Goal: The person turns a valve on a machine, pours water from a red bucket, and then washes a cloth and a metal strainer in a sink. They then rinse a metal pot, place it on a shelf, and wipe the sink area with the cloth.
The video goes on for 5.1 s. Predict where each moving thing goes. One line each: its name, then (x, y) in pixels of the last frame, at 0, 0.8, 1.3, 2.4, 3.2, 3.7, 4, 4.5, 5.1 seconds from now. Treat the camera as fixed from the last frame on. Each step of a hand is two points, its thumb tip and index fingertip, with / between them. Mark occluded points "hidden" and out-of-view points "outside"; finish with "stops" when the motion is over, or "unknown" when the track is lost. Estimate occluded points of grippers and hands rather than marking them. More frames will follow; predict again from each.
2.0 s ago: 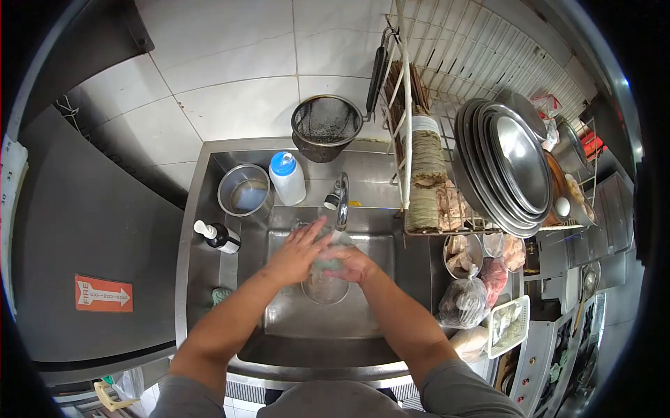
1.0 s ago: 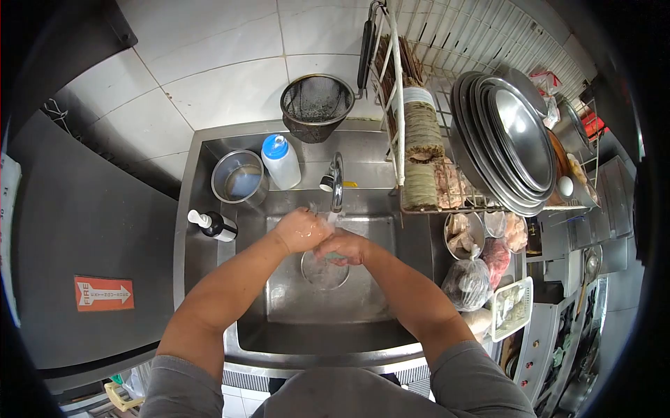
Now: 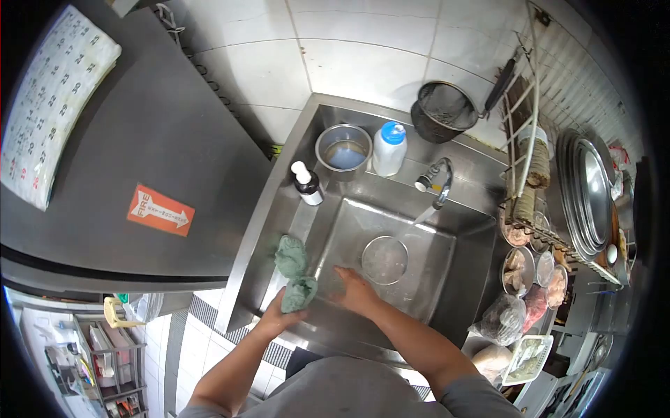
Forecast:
green cloth: (299, 294) (419, 336) (476, 333) (479, 339) stops
green cloth: (290, 255) (277, 291) (277, 281) (283, 301) (273, 303) stops
pink cloth: hidden hidden (392, 273) (383, 264) (405, 228) (428, 243) (429, 224) (414, 237) (416, 295)
left hand: (306, 313)/(305, 292) (277, 302)/(277, 287) (279, 295)/(274, 274) (288, 312)/(283, 294) (395, 258)/(390, 227) (425, 244)/(429, 235) (412, 238)/(420, 213) (399, 230)/(406, 220) (396, 298)/(397, 282)
right hand: (330, 296)/(336, 264) (420, 340)/(430, 329) (474, 345)/(478, 339) (379, 276)/(382, 266) (412, 228)/(409, 228) (433, 253)/(428, 244) (435, 222)/(418, 214) (398, 243)/(397, 237) (423, 305)/(433, 281)

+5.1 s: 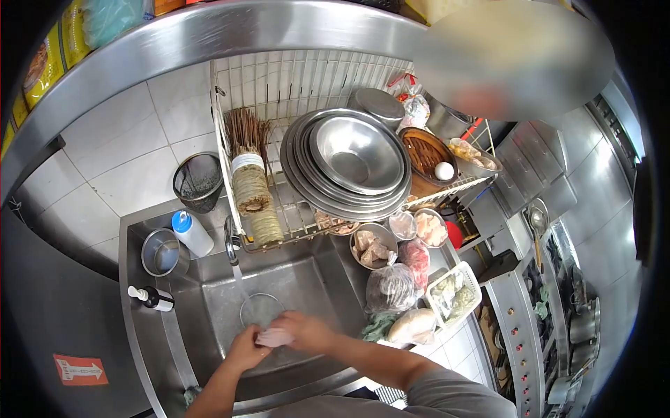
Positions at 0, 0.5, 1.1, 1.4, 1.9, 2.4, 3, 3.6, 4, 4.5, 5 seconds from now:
pink cloth: (273, 336) (467, 101) hidden hidden hidden hidden hidden (461, 107) stops
steel pot: (261, 312) (261, 312) (261, 315) (261, 315) (247, 319) (240, 319) (252, 294) (292, 354) (406, 409) (424, 393) hidden
left hand: (266, 346)/(259, 333) (145, 378)/(132, 375) (155, 377)/(147, 386) (155, 376)/(148, 385) (154, 377)/(147, 387) (153, 379)/(147, 388) (154, 378)/(147, 388) (156, 385)/(146, 389) (156, 380)/(139, 372) (364, 392)/(366, 370) (378, 376)/(376, 353)
right hand: (286, 340)/(275, 319) (464, 112)/(480, 96) (279, 337)/(275, 325) (273, 333)/(275, 330) (249, 302)/(253, 307) (241, 322)/(243, 295) (237, 287)/(249, 259) (336, 352)/(314, 351) (442, 415)/(423, 408) (426, 403)/(425, 399) (403, 324)/(405, 316)

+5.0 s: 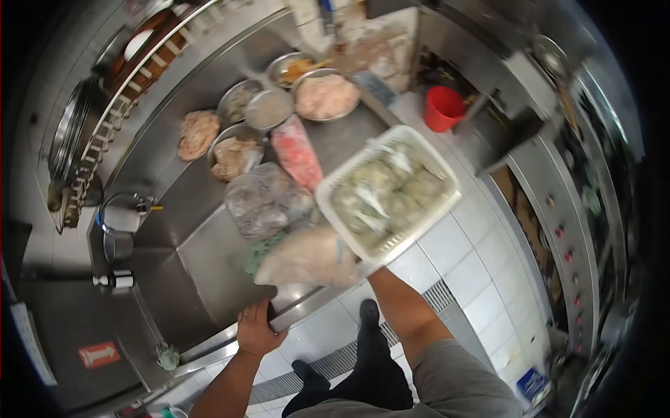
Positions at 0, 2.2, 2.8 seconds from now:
green cloth: (167, 357) hidden (195, 343)

